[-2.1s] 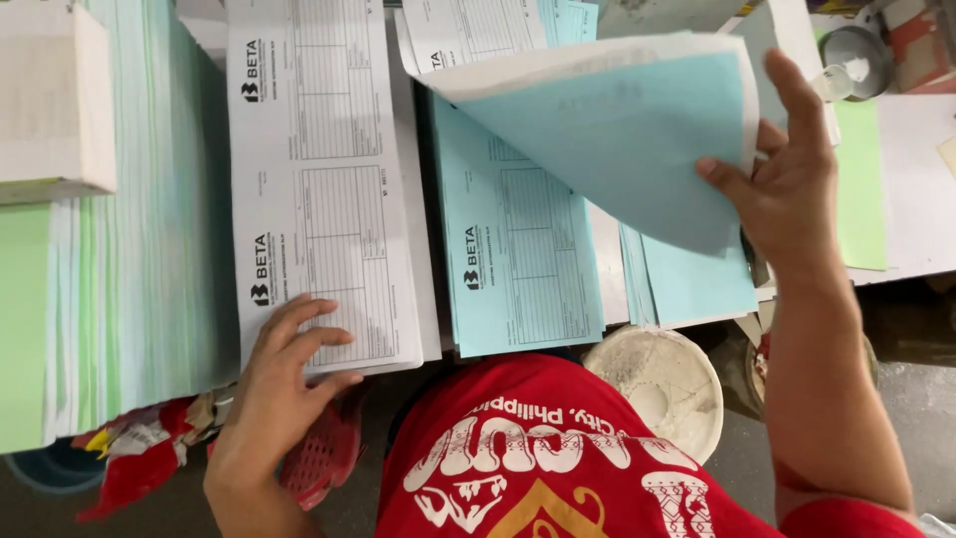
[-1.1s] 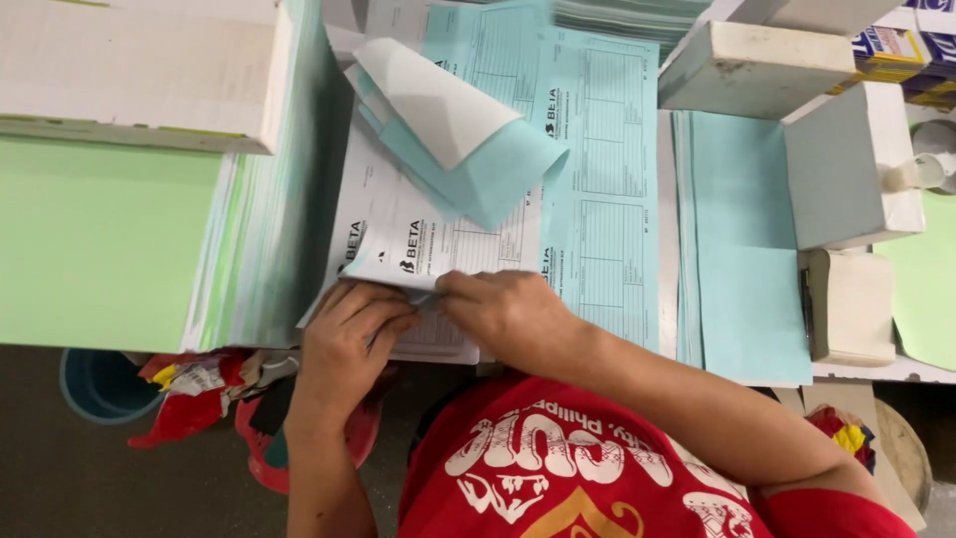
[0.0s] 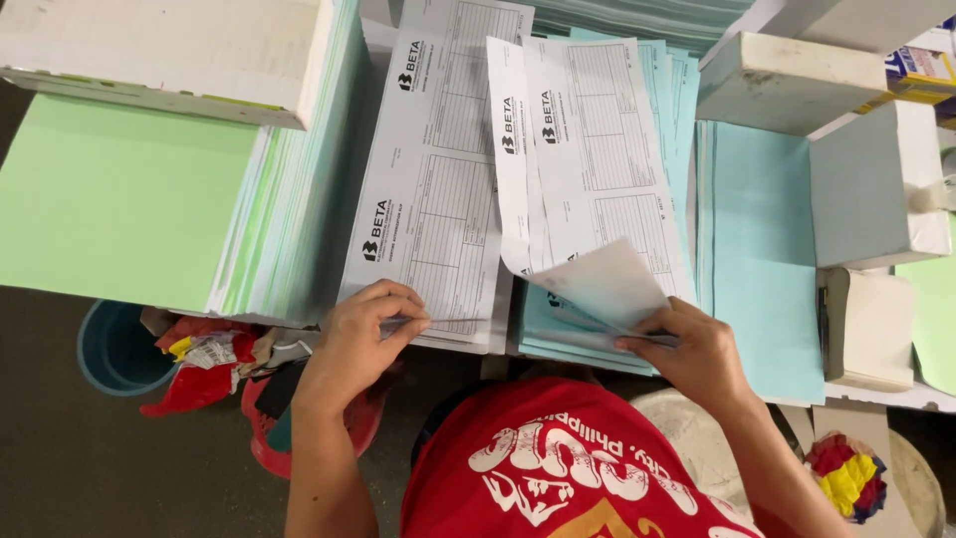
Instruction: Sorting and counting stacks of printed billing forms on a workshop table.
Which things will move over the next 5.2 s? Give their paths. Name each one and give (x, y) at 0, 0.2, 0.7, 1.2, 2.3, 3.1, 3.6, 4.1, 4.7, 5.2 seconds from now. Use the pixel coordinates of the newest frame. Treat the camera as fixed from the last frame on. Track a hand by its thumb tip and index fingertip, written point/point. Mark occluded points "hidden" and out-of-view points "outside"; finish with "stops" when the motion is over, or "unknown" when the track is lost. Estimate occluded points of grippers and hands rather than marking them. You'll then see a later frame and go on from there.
bundle of white and blue forms: (590, 187) (589, 184) (587, 183) (704, 104) (621, 214) (627, 192) (626, 174) (623, 143) (662, 203) (647, 142)
left hand: (424, 324)/(418, 320) (421, 321)/(416, 314) (420, 314)/(407, 304) (439, 312)/(433, 304) (477, 277)/(470, 249) (575, 356)/(578, 312) (535, 245)/(480, 151) (327, 154)/(254, 109) (436, 226)/(352, 141) (481, 222)/(486, 158)
right hand: (628, 342)/(636, 331) (646, 318)/(643, 315) (656, 300)/(647, 302) (797, 179)/(750, 150) (635, 378)/(642, 381) (629, 295)/(637, 280) unknown

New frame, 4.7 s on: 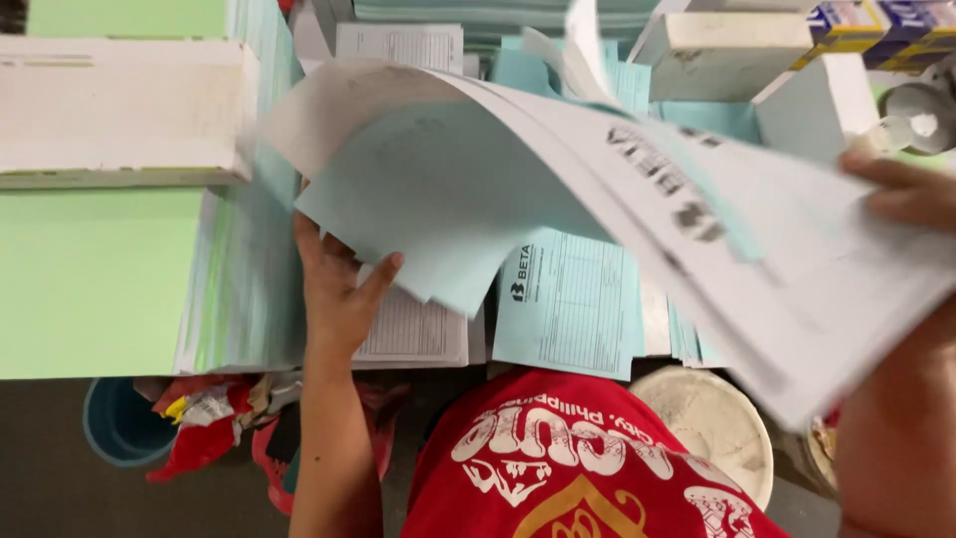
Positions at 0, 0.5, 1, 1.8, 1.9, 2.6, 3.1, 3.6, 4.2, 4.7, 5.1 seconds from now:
bundle of white and blue forms: (597, 202) (569, 139) (543, 84) (517, 197) (522, 233) (516, 241) (490, 242) (588, 246) (754, 240) (753, 234) (753, 255)
left hand: (400, 255)/(310, 188) (440, 244)/(441, 183) (308, 218)/(280, 198) (329, 281)/(298, 265) (333, 285)/(300, 267) (306, 294)/(289, 292) (304, 297)/(288, 286) (424, 186)/(399, 167) (580, 311)/(587, 253) stops

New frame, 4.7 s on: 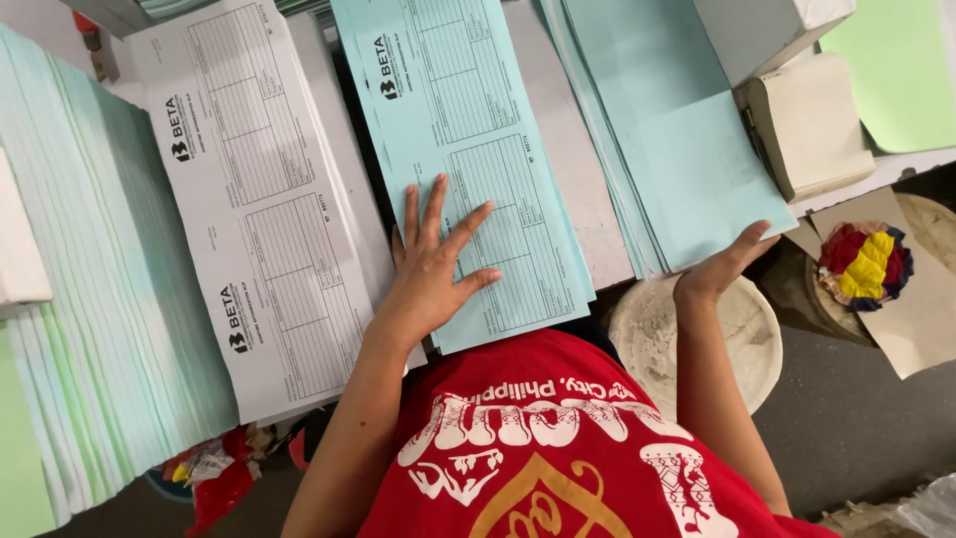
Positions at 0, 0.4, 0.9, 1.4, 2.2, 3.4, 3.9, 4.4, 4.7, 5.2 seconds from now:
bundle of white and blue forms: (672, 127) (684, 152) stops
left hand: (499, 281)/(489, 210) (498, 278)/(486, 208) (486, 279)/(477, 209) (464, 343)/(448, 259) (342, 325)/(333, 286) (317, 322)/(308, 288) (312, 322)/(306, 291) stops
right hand: (765, 231)/(781, 231) (749, 265)/(757, 264) (637, 401)/(641, 392) (646, 448)/(652, 435) (630, 274)/(615, 265) (459, 255)/(470, 194) stops

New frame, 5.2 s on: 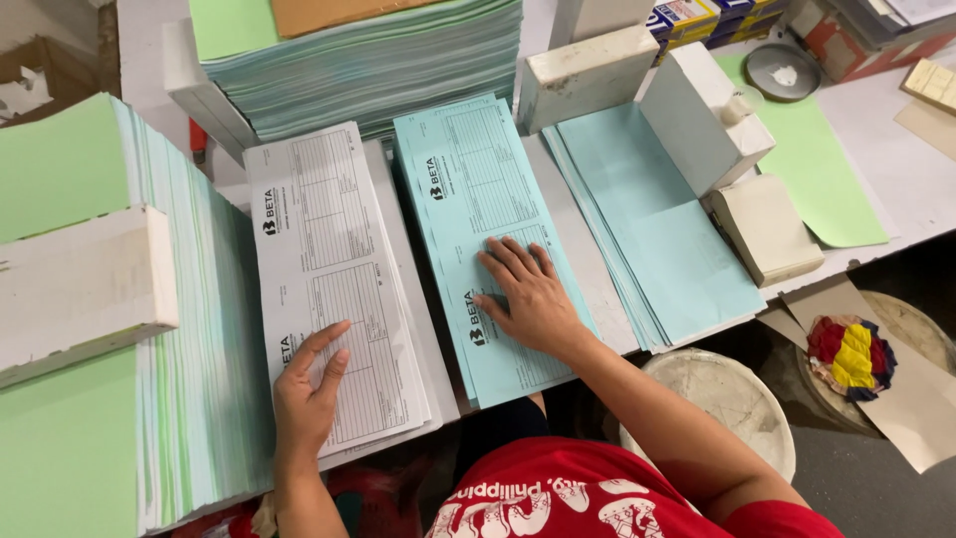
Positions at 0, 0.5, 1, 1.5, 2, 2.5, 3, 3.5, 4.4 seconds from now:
left hand: (347, 351)/(347, 329) (350, 354)/(350, 330) (353, 353)/(353, 331) (361, 351)/(360, 330) (365, 362)/(364, 337) (356, 359)/(355, 332) (348, 358)/(347, 333) (352, 357)/(350, 331) (313, 377)/(314, 349)
right hand: (476, 301)/(484, 256) (476, 300)/(483, 255) (475, 300)/(483, 254) (475, 298)/(483, 253) (477, 305)/(483, 258) (476, 303)/(483, 258) (477, 304)/(483, 258) (477, 301)/(483, 256) (390, 436)/(368, 409)

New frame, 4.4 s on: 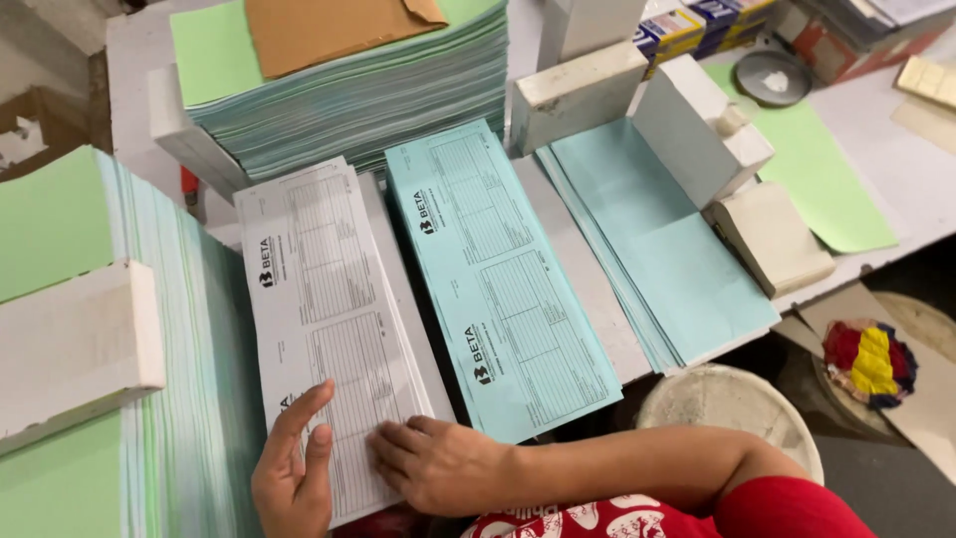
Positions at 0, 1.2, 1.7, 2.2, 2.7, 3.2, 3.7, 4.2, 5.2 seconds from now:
bundle of white and blue forms: (332, 336) (336, 300) (481, 258) (487, 265) (488, 258) (568, 199) (450, 241) (468, 249) (505, 261)
white printed form: hidden hidden (336, 305) (329, 314) (326, 317) (313, 315) (415, 300) (394, 279) hidden
white printed form: hidden hidden hidden hidden hidden hidden (343, 324) (343, 324) (331, 309)
left hand: (327, 422)/(327, 392) (407, 497)/(329, 418) (358, 465)/(368, 446) (341, 482)/(346, 485) (331, 481)/(331, 476) (284, 445)/(275, 419) (535, 422)/(524, 388) (511, 400)/(511, 382) (306, 433)/(246, 393)
right hand: (405, 481)/(383, 453) (438, 368)/(394, 368) (573, 422)/(569, 390) (565, 397)/(556, 386) (573, 333)/(575, 299) (659, 228)/(632, 207) (534, 417)/(510, 360) (543, 424)/(536, 354) (575, 345)/(583, 342)

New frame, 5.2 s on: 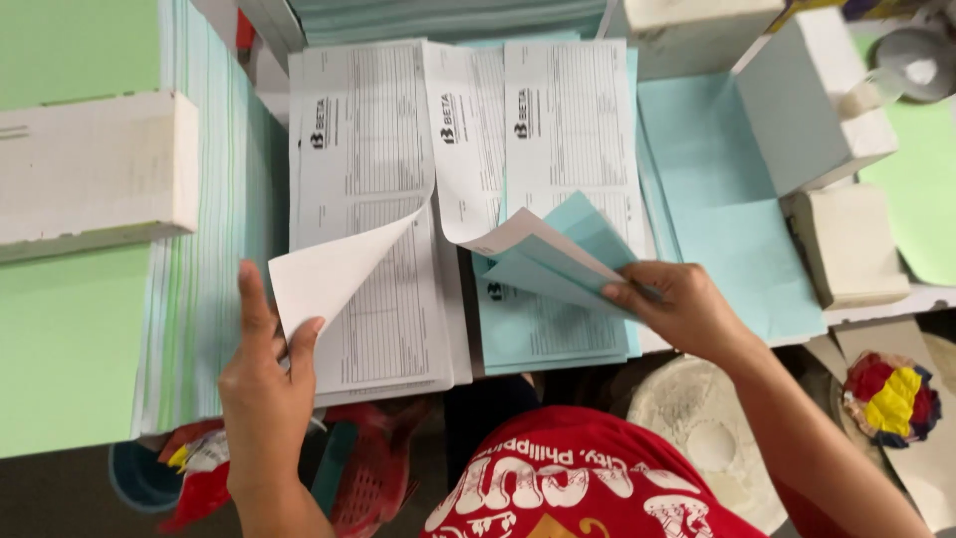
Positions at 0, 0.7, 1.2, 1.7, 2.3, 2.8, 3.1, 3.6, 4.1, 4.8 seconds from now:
bundle of white and blue forms: (553, 187) (701, 63) (497, 169) (605, 156) (637, 139) (674, 108) (627, 70) (494, 174) (521, 167) (534, 193)
white printed form: (358, 194) (505, 180) hidden hidden hidden hidden hidden hidden hidden hidden
white printed form: hidden (350, 201) (350, 201) (350, 201) (353, 196) (347, 193) (411, 170) (445, 243) (445, 201) hidden
left hand: (314, 318)/(258, 263) (539, 366)/(543, 330) (527, 321)/(531, 312) (409, 386)/(398, 337) (361, 369)/(364, 360) (333, 331)/(321, 326) (479, 303)/(514, 265) (547, 327)/(549, 318) (553, 316)/(550, 305) (454, 370)/(409, 280)
right hand: (606, 292)/(613, 291) (839, 100)/(803, 38) (566, 328)/(552, 293) (701, 214)/(735, 152) (726, 187)/(713, 172) (785, 138)/(777, 111) (752, 138)/(722, 100) (588, 293)/(559, 281) (574, 322)/(570, 299) (578, 321)/(575, 316)

